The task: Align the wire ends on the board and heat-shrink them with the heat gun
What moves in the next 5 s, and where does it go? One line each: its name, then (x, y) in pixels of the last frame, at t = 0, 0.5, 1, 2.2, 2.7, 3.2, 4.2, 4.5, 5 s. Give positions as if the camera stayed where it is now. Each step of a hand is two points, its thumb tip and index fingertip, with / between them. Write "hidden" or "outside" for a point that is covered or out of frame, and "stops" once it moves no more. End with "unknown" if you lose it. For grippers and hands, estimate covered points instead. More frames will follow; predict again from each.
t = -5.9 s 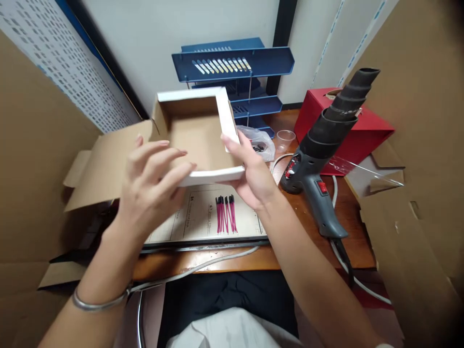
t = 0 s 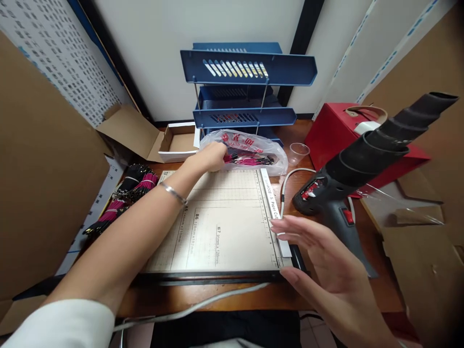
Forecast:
left hand: (219, 163)/(223, 163) (232, 162)/(229, 158) (233, 163)/(230, 159) (241, 162)/(237, 159) (247, 161)/(243, 157) (244, 157)/(246, 154) (227, 229)/(222, 224) (232, 226)/(226, 220) (222, 228)/(226, 230)
right hand: (279, 262)/(284, 220) (261, 201)/(258, 204) unknown

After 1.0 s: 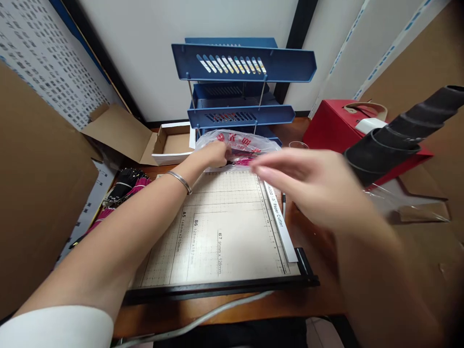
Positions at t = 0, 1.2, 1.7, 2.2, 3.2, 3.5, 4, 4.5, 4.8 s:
bunch of pink wires with black tips: hidden hidden hidden hidden (232, 224) (233, 223) (236, 227) (242, 230) (243, 230)
left hand: (231, 164)/(228, 160) (239, 163)/(234, 160) (245, 161)/(241, 158) (242, 158)/(244, 155) (228, 236)/(223, 230) (233, 233)/(227, 225) (223, 235)/(227, 236) (237, 241)/(239, 226) (249, 245)/(239, 219)

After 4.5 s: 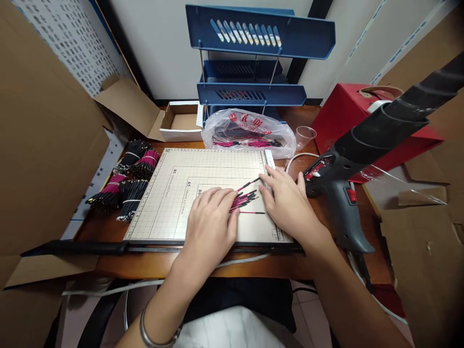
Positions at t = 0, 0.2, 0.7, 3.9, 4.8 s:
bunch of pink wires with black tips: (241, 200) (243, 200) (257, 195) (249, 197) (254, 198)
left hand: (236, 209)/(239, 196) (247, 212)/(240, 190) (269, 212)/(263, 188) (267, 230)/(260, 200) (278, 231)/(266, 202)
right hand: (261, 189)/(256, 182) (263, 193)/(253, 190) (276, 205)/(277, 185) unknown

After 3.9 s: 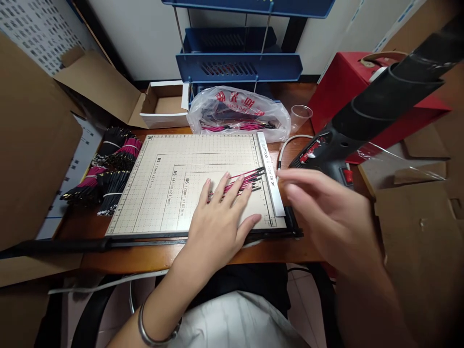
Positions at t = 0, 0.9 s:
left hand: (259, 216)/(251, 186) (269, 217)/(258, 187)

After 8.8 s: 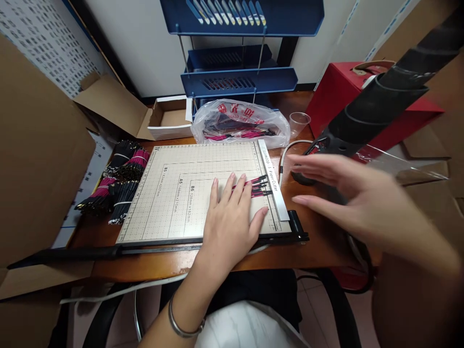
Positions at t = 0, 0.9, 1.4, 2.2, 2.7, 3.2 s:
left hand: (267, 208)/(252, 182) (266, 208)/(254, 181) (272, 208)/(262, 182) (275, 213)/(257, 180) (282, 221)/(269, 189) (261, 208)/(257, 178)
right hand: (293, 197)/(289, 161) (268, 182)/(258, 177) (268, 186)/(260, 173) stops

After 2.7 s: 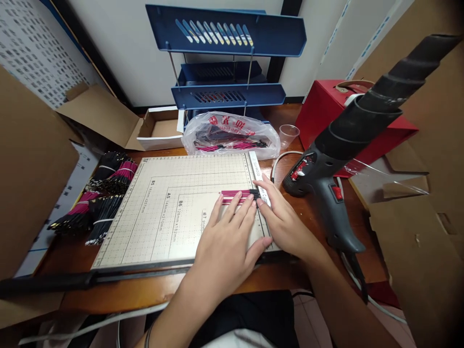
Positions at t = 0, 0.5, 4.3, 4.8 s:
left hand: (272, 240)/(260, 204) (251, 225)/(247, 194) unknown

